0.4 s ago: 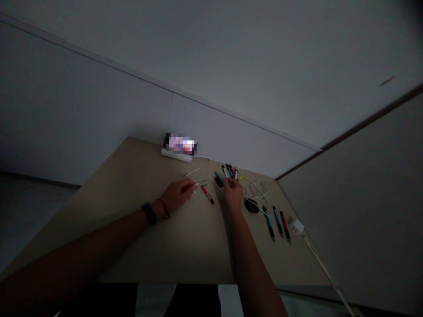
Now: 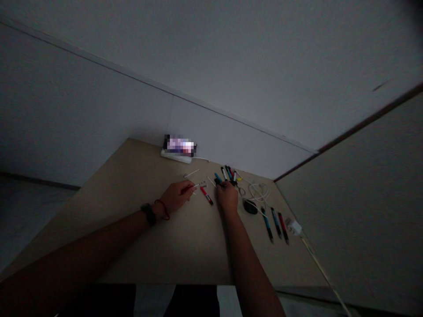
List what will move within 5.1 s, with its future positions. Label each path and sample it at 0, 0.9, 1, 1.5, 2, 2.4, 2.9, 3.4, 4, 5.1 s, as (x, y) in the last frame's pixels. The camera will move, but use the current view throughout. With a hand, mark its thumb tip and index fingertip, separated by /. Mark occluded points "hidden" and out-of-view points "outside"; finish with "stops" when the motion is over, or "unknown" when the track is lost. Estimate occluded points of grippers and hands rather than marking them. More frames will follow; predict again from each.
black pen grip section: (217, 183) (219, 184) (219, 184) (206, 182) (203, 185) (202, 183) (211, 178) (211, 179) (197, 186) (198, 190)
right hand: (219, 186)/(220, 185) (219, 187)/(221, 188) (219, 187)/(220, 188) (209, 184)/(209, 185) (198, 189)/(198, 190) (200, 186)/(196, 188) (217, 178)/(214, 177) (217, 178)/(214, 176) (203, 183)/(199, 185) (200, 183)/(205, 196)

